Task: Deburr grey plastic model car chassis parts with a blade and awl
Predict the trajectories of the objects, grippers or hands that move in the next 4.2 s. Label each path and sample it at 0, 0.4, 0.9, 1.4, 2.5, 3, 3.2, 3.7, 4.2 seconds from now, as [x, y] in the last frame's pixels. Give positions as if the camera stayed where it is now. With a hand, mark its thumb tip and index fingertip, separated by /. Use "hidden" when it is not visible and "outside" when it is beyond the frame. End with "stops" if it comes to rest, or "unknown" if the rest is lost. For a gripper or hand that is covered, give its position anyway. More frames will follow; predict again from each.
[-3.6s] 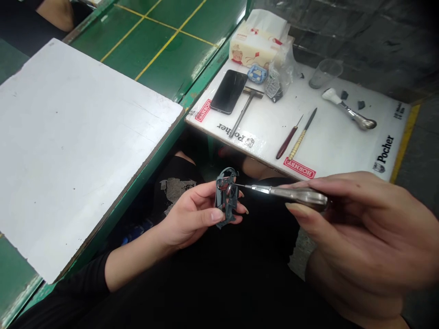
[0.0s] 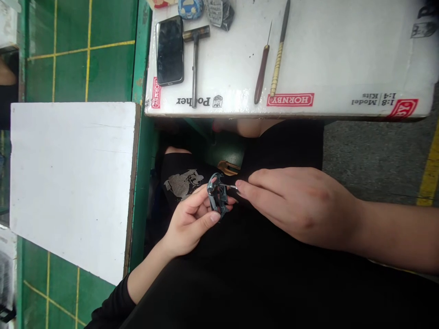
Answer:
grey plastic model car chassis: [217, 194] [220, 198] [224, 197] [225, 205] [192, 164] [193, 160] [204, 167] [203, 178] [201, 181]
metal-handled awl: [235, 187] [233, 192] [234, 190] [236, 198] [300, 62] [304, 64] stops
left hand: [220, 215]/[223, 186] [225, 221]/[228, 188] [229, 219]/[230, 183] [227, 227]/[230, 189] [203, 169]/[198, 142] [201, 169]/[197, 144] [212, 176]/[206, 154] [215, 193]/[204, 170] [202, 186]/[203, 165]
right hand: [249, 194]/[238, 197] [248, 203]/[240, 204] [247, 193]/[236, 193] [244, 200]/[243, 209] [304, 67]/[290, 64] [272, 96]/[264, 93] [210, 152]/[217, 157] [201, 166]/[224, 172] [204, 175]/[213, 156]

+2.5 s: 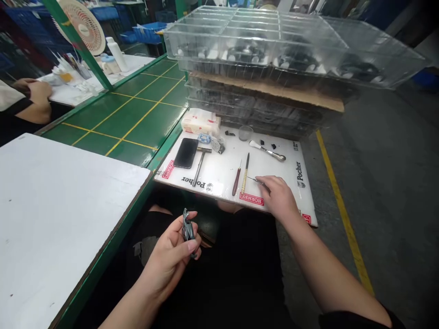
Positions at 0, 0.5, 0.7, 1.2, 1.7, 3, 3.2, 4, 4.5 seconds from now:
grey plastic model car chassis: [189, 232] [193, 229] [200, 237] [198, 247] [196, 249] [206, 252] [205, 248] [210, 248] [212, 252]
left hand: [199, 238]/[195, 214] [200, 238]/[196, 217] [206, 246]/[202, 226] [205, 261]/[200, 239] [198, 253]/[198, 235] [212, 266]/[209, 242] [211, 264]/[205, 234] [205, 258]/[205, 244] [205, 252]/[206, 248]
right hand: [259, 184]/[253, 179] [244, 198]/[240, 194] [208, 227]/[208, 230] [201, 236]/[212, 244] [201, 244]/[205, 228] [209, 238]/[207, 234] [213, 238]/[213, 239] [212, 228]/[215, 230] [203, 232]/[211, 233]

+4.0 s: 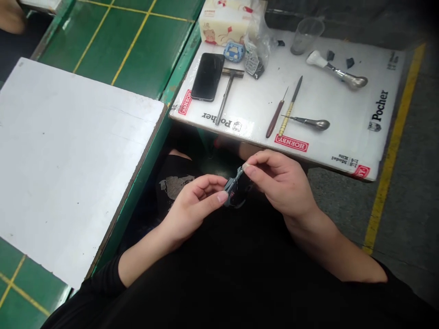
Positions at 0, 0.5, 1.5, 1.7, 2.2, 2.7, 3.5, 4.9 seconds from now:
grey plastic model car chassis: [237, 187] [239, 191] [231, 187] [230, 192] [228, 195] [229, 195] [235, 196] [238, 196]
left hand: [231, 195]/[230, 184] [231, 190]/[230, 187] [232, 198]/[225, 182] [232, 205]/[221, 187] [232, 212]/[218, 198] [232, 211]/[217, 195] [226, 211]/[223, 204] [223, 212]/[221, 201]
right hand: [241, 167]/[244, 170] [231, 170]/[239, 173] [236, 184]/[236, 187] [236, 200]/[233, 201] [237, 209]/[232, 211] [238, 205]/[235, 206] [247, 210]/[247, 214] [250, 212]/[251, 220]

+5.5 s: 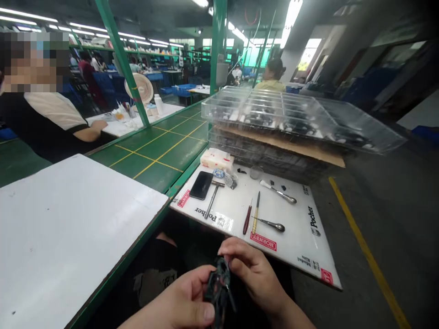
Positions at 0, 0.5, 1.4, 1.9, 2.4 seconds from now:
grey plastic model car chassis: [220, 291] [72, 224] hidden hidden [80, 189]
white needle-tip glue bottle: hidden hidden hidden [124, 128] [109, 130]
left hand: [214, 311]/[227, 285] [86, 216]/[80, 221] unknown
right hand: [228, 262]/[220, 255] [173, 230]/[176, 229] [121, 135]/[126, 131] [119, 129]/[124, 127] [97, 135]/[109, 133]

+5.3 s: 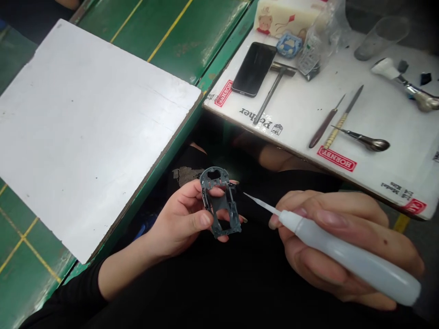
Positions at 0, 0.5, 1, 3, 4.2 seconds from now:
white needle-tip glue bottle: [340, 249] [328, 251] [313, 252] hidden [296, 246]

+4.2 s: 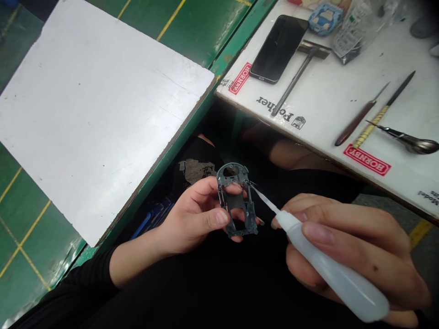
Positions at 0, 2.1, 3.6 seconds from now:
grey plastic model car chassis: [237, 199] [237, 199] [228, 182]
white needle-tip glue bottle: [328, 263] [320, 255] hidden
left hand: [230, 214]/[240, 191] [230, 213]/[238, 192] [220, 195]/[227, 178]
right hand: [277, 247]/[284, 246] [264, 244]/[283, 245] unknown

